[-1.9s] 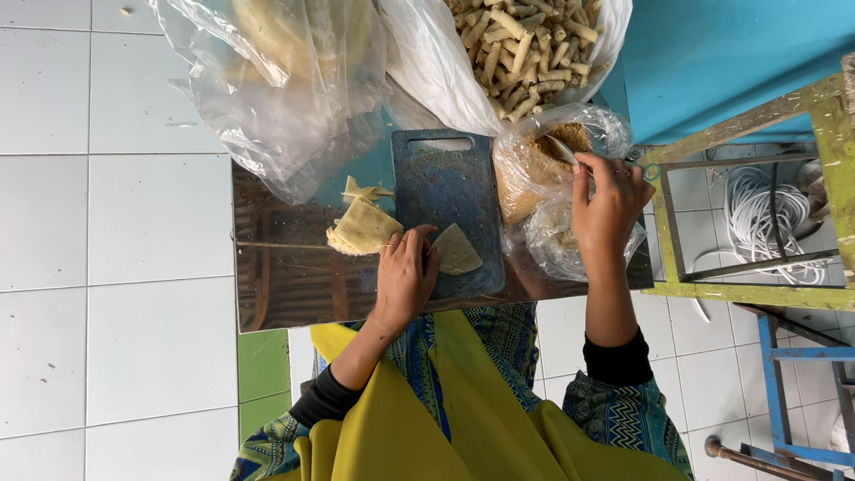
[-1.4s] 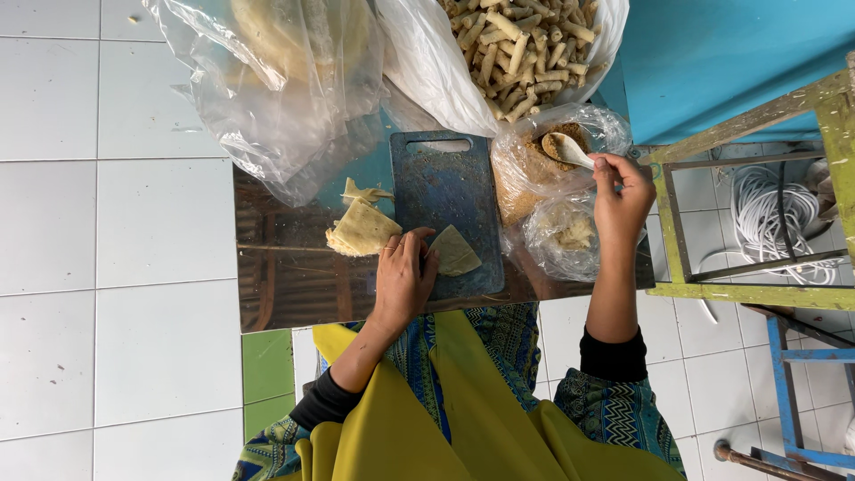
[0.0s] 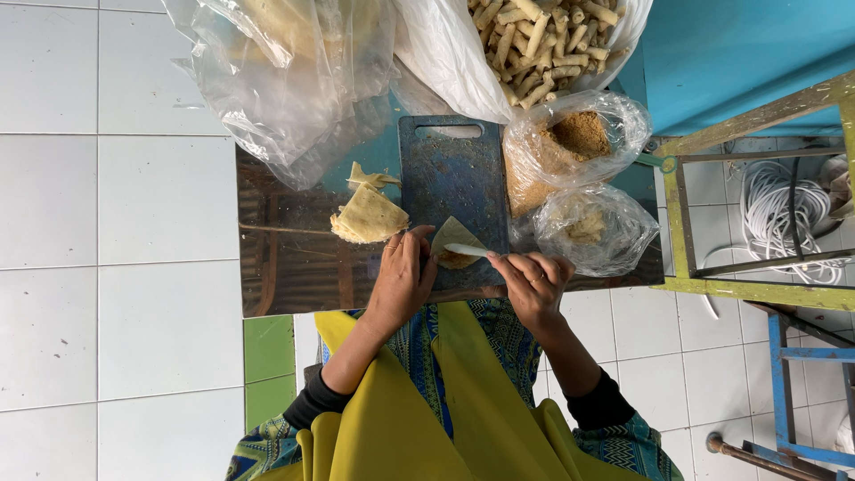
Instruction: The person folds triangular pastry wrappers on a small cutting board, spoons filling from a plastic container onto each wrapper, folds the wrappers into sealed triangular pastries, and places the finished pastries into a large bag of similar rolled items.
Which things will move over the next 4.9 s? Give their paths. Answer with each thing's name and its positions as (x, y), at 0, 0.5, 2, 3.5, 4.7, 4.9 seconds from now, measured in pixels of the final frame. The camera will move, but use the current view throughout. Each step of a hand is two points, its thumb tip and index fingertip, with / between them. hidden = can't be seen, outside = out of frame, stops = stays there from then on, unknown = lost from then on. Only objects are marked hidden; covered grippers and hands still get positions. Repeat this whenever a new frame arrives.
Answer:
white plastic spoon: (470, 250) (605, 130) (604, 146) stops
triangular pastry wrapper: (456, 243) (460, 245) (452, 237) (450, 228) (530, 1) (530, 1)
left hand: (431, 256)/(429, 227) (438, 265)/(433, 232) (438, 248)/(433, 231) (436, 226)/(420, 210) (339, 215)/(339, 212) (335, 218)/(344, 216)
right hand: (499, 264)/(494, 257) (615, 158)/(625, 135) (458, 247)/(465, 237) (462, 270)/(461, 230) (595, 54)/(604, 25) (383, 217)/(384, 202)

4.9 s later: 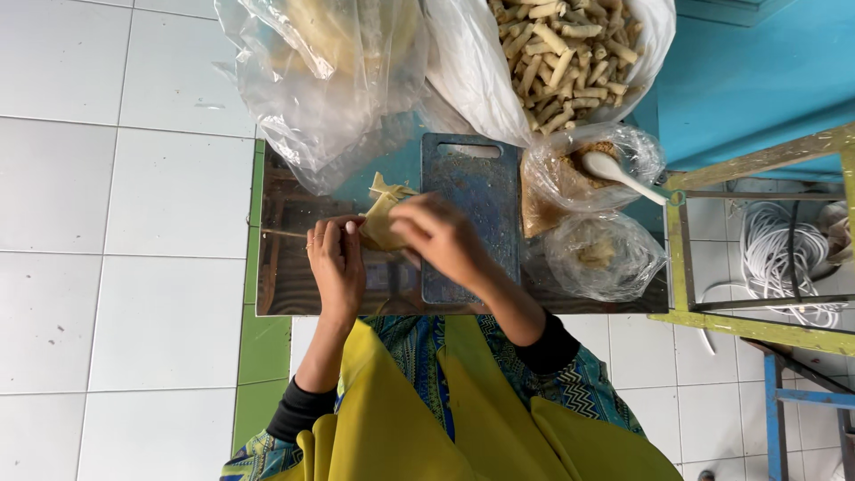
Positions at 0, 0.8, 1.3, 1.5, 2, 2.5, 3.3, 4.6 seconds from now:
triangular pastry wrapper: (383, 223) (453, 233) (483, 266) (481, 265) (478, 244) (476, 251) stops
left hand: (350, 225)/(358, 224) (428, 245)/(421, 218) (475, 257)/(473, 251) (469, 253)/(469, 248) (452, 255)/(457, 246) (451, 249)/(447, 228) (453, 250)/(445, 242) (458, 249)/(453, 233)
right hand: (397, 227)/(400, 213) (467, 231)/(459, 220) (487, 264)/(484, 252) (489, 267)/(486, 254) (479, 279)/(471, 261) (598, 293)/(600, 258) (589, 286)/(578, 272) (498, 262)/(482, 234)

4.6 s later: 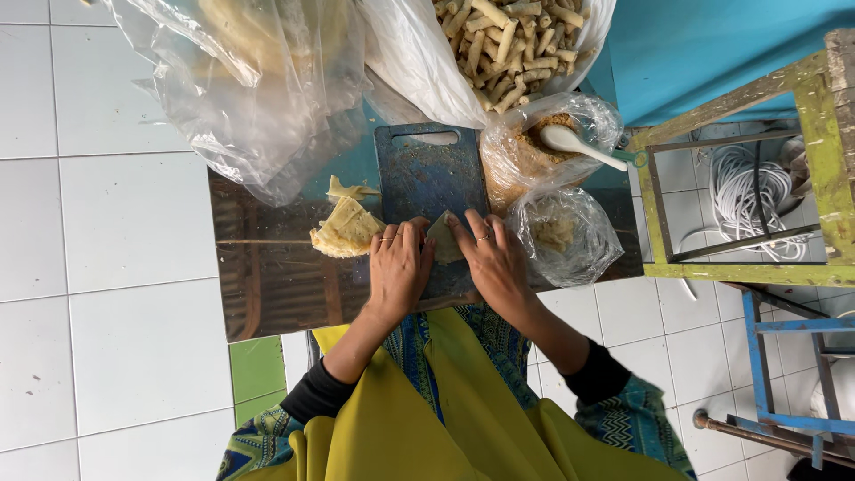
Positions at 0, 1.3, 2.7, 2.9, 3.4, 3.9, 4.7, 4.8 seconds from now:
white plastic spoon: (580, 146) (580, 146) (568, 146) (568, 139) (559, 140) (563, 144) (473, 236) (466, 239)
left hand: (432, 240)/(424, 224) (432, 238)/(426, 223) (431, 242)/(427, 227) (430, 243)/(426, 227) (430, 243)/(427, 229) (429, 242)/(426, 228) (445, 258)/(429, 223) (442, 255)/(428, 223)
right hand: (475, 246)/(455, 221) (473, 244)/(445, 218) (582, 164)/(583, 147) (584, 160)/(581, 138) (580, 159)/(576, 139) (586, 149)/(580, 143) (495, 245)/(488, 230) (488, 250)/(482, 235)

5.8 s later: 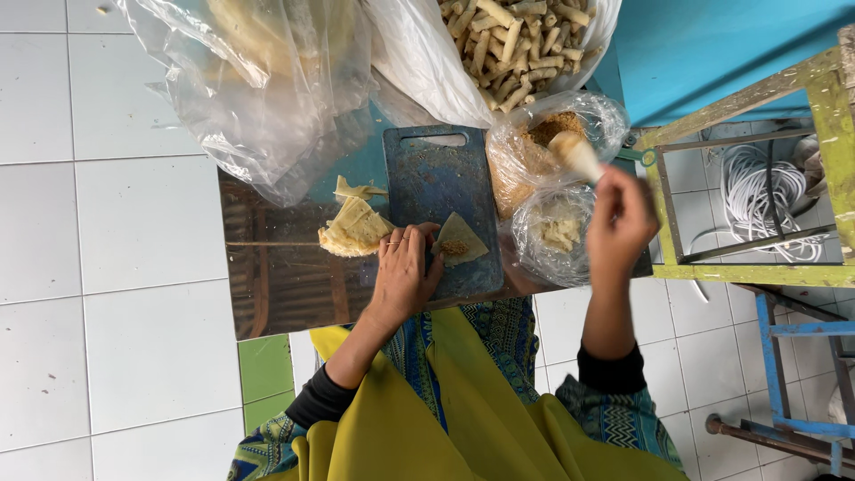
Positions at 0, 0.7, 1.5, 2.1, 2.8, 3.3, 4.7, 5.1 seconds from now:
triangular pastry wrapper: (458, 240) (457, 238) (451, 232) (452, 230) (450, 226) (453, 215) hidden hidden
left hand: (439, 256)/(433, 228) (436, 259)/(441, 240) (441, 243)/(437, 240) (443, 244)/(438, 240) (439, 228)/(435, 227) (436, 243)/(444, 203) (340, 241)/(311, 217) (342, 245)/(317, 221)
right hand: (608, 180)/(603, 170) (471, 252)/(479, 245) (454, 245)/(461, 223) (458, 246)/(460, 238) (461, 232)/(462, 224) (471, 238)/(464, 201) (359, 251)/(359, 232) (352, 242)/(359, 231)

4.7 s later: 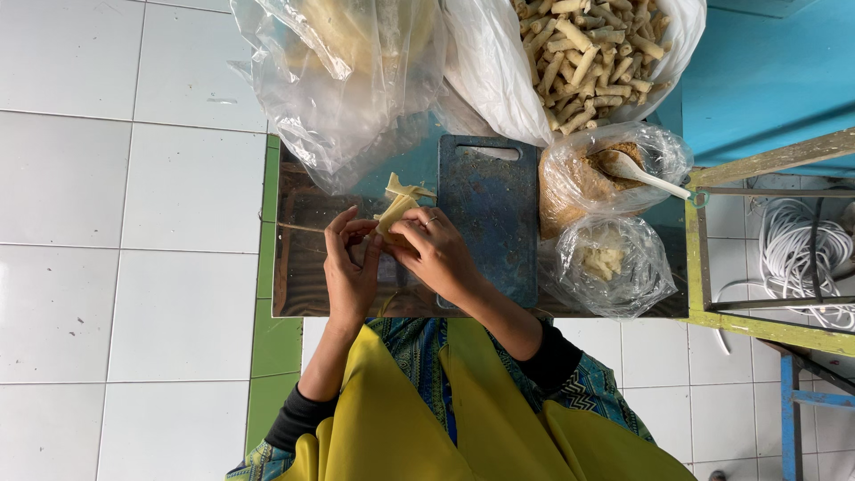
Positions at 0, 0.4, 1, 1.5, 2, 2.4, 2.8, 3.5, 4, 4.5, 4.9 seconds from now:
torn pastry wrapper: (398, 214) (397, 212) (456, 218) (487, 263) (487, 265) (487, 265) (480, 262) (408, 174) (419, 173) stops
triangular pastry wrapper: hidden hidden hidden hidden hidden hidden hidden hidden (391, 223) (395, 222) (458, 208)
left hand: (377, 235)/(354, 208) (378, 239)/(359, 212) (374, 237)/(385, 224) (422, 260)/(426, 241) (462, 258)/(455, 255) (465, 260)/(457, 258) (464, 256)/(462, 242) (401, 174)/(403, 169) (367, 222)/(369, 211) (399, 240)/(372, 210) (391, 236)/(389, 226)
right hand: (393, 248)/(397, 229) (389, 238)/(398, 228) (486, 200)/(476, 203) (451, 296)/(469, 260) (624, 286)/(615, 263) (569, 276)/(565, 263) (478, 273)/(484, 264) (485, 228)/(480, 212) (394, 250)/(398, 230) (410, 232)/(407, 225) (486, 194)/(472, 196)

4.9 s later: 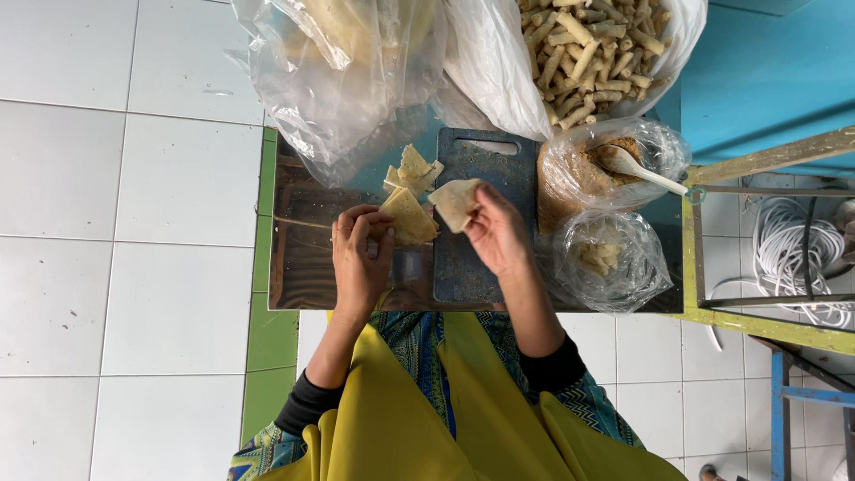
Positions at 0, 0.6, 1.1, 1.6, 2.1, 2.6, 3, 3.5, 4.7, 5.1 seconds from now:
torn pastry wrapper: (417, 167) (413, 153) (424, 134) stops
triangular pastry wrapper: (456, 203) (464, 237) (463, 238) (463, 238) (463, 238) (467, 234) (465, 237) (464, 245) stops
pastry wrapper scraps: (399, 180) (399, 180) (399, 180) (410, 174) (423, 128) (392, 167) stops
left hand: (389, 231)/(386, 221) (422, 154)/(407, 133) (376, 162)/(398, 155) (402, 173)/(413, 168) (454, 133)/(447, 133) (465, 257)/(459, 220) (449, 247)/(445, 222) (444, 248)/(437, 242) (442, 253)/(434, 246) (449, 249)/(441, 233)
right hand: (484, 189)/(470, 190) (479, 253)/(481, 228) (491, 246)/(492, 230) (492, 244)/(492, 231) (505, 247)/(506, 234) (471, 250)/(487, 232) (463, 254)/(485, 232) (609, 296)/(607, 270) (568, 290)/(567, 277) (484, 246)/(471, 230)

